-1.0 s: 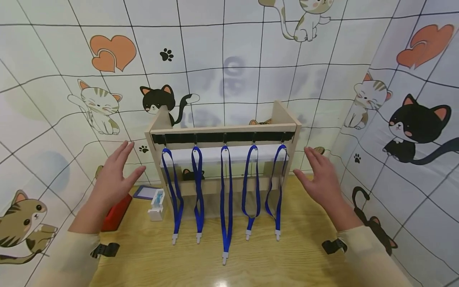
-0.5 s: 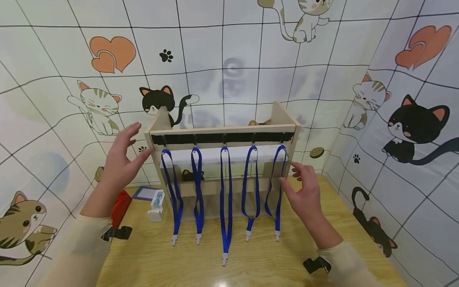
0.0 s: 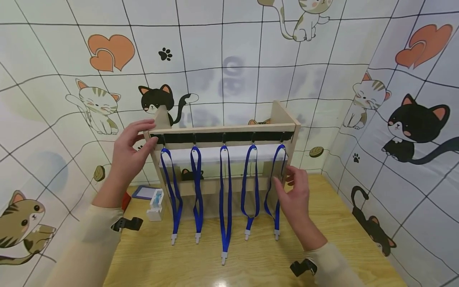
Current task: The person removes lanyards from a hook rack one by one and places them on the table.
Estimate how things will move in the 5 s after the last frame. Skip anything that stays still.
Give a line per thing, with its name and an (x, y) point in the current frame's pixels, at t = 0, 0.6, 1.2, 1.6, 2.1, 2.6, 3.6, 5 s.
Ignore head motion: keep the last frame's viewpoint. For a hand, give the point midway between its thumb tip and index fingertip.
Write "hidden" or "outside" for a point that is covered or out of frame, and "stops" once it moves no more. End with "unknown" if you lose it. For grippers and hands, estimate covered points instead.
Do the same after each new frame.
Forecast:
blue lanyard: (272, 190) (272, 190) (272, 190) (273, 189) (277, 193) (298, 183) (312, 150) (311, 178)
right hand: (283, 174) (278, 169) (278, 174) (278, 176) (287, 167) (307, 150) (323, 124) (322, 154)

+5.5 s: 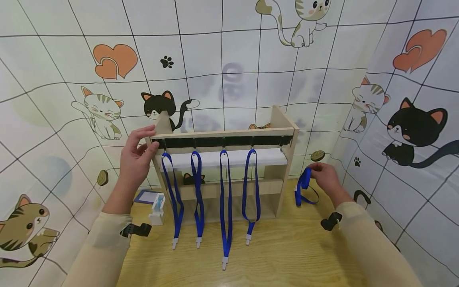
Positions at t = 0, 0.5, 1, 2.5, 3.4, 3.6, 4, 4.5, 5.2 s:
blue lanyard: (304, 187) (300, 192) (301, 198) stops
right hand: (311, 170) (307, 182) (313, 190) (285, 182) (248, 182) (245, 182) (245, 181) (246, 180) (258, 169)

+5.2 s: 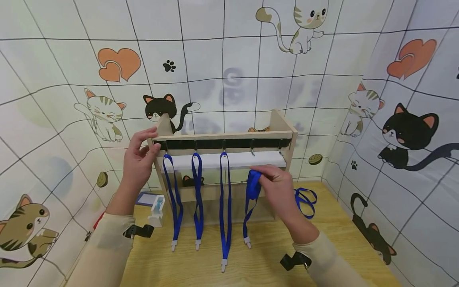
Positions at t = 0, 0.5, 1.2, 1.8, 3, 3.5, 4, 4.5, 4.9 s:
blue lanyard: (251, 199) (280, 189) (317, 184) (340, 180) (332, 205) (328, 213) (326, 222) stops
right hand: (257, 170) (289, 159) (332, 152) (353, 154) (335, 186) (325, 198) (324, 208) (333, 216) (338, 217)

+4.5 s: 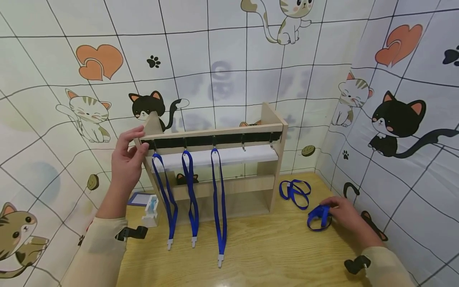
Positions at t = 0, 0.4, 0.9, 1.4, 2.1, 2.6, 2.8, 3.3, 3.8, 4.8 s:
blue lanyard: (219, 206) (219, 206) (219, 206) (219, 206) (219, 206) (219, 206) (214, 205) (213, 205) (213, 204) (250, 187)
right hand: (326, 207) (332, 208) (333, 201) (303, 188) (237, 183) (214, 180) (211, 180) (212, 176) (216, 172) (256, 157)

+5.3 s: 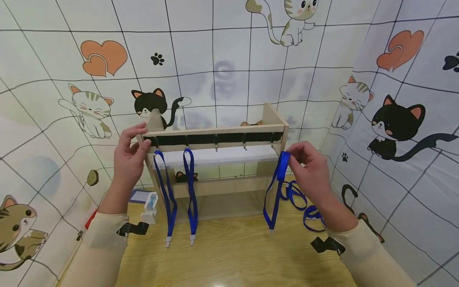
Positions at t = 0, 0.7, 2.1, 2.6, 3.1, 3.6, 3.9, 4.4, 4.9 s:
blue lanyard: (277, 187) (283, 191) (285, 219) (281, 223) (278, 228) (278, 232) (278, 231) (280, 223) (280, 223)
right hand: (289, 153) (291, 164) (294, 194) (282, 205) (275, 217) (278, 222) (275, 216) (251, 199) (214, 183)

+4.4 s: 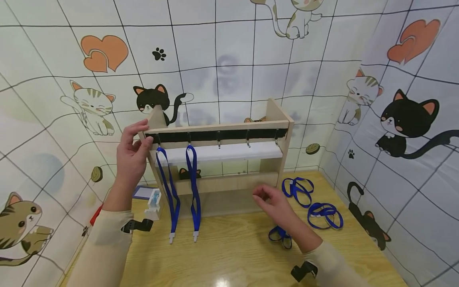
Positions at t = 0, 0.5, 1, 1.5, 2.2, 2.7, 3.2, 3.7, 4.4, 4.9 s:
blue lanyard: (194, 191) (194, 191) (194, 191) (193, 192) (199, 189) (216, 187) (241, 188) (239, 198) (242, 220) (247, 224)
right hand: (255, 197) (217, 180) (200, 175) (191, 177) (195, 174) (215, 171) (243, 171) (242, 188) (247, 208) (254, 215)

